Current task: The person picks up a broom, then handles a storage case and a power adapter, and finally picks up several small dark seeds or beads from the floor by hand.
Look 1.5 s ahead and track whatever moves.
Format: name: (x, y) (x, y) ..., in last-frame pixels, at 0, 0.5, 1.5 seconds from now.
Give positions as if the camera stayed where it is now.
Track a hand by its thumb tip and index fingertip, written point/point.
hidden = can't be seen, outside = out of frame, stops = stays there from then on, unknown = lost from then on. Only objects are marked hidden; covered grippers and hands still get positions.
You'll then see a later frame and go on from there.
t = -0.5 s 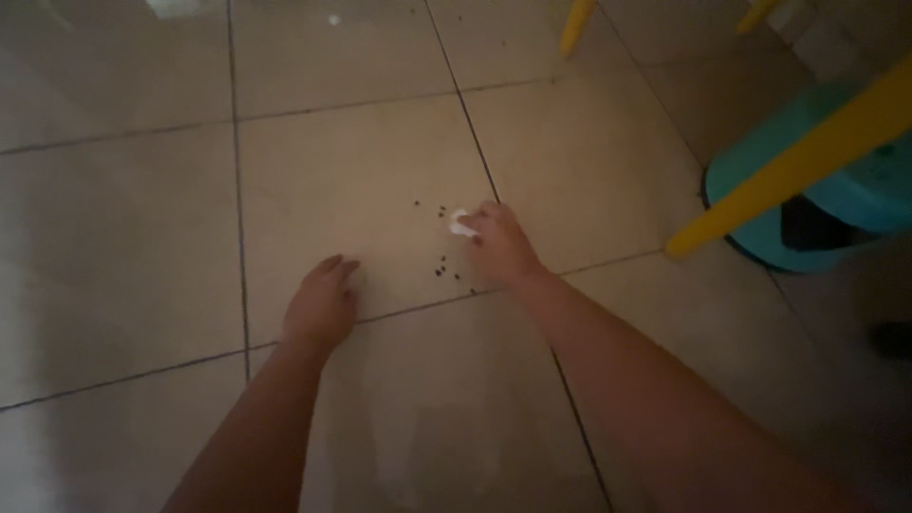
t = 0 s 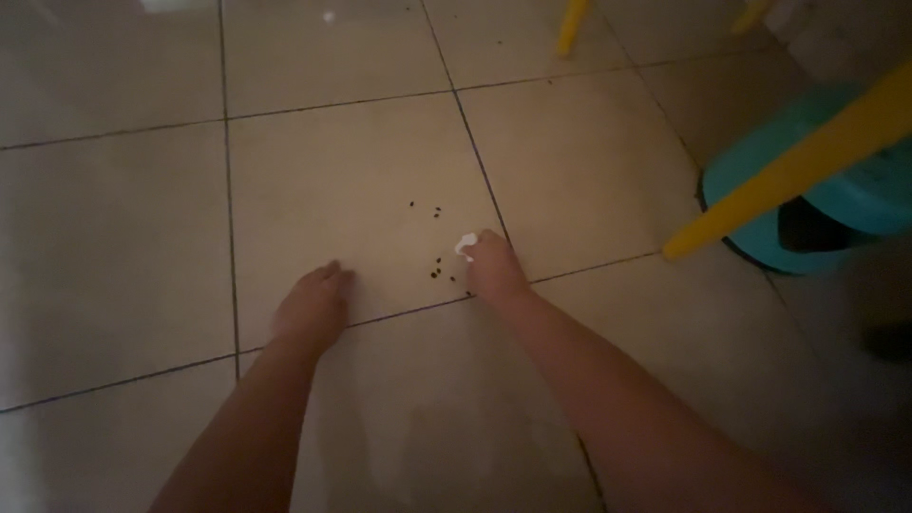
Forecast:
crumpled white tissue: (466, 245) (423, 263) (396, 303)
bunch of small dark seeds: (439, 271) (431, 283) (415, 310)
left hand: (337, 292)/(345, 275) (338, 293)/(351, 271) (350, 277)/(361, 271)
right hand: (478, 265)/(464, 254) (432, 280)/(425, 264) (414, 311)/(401, 303)

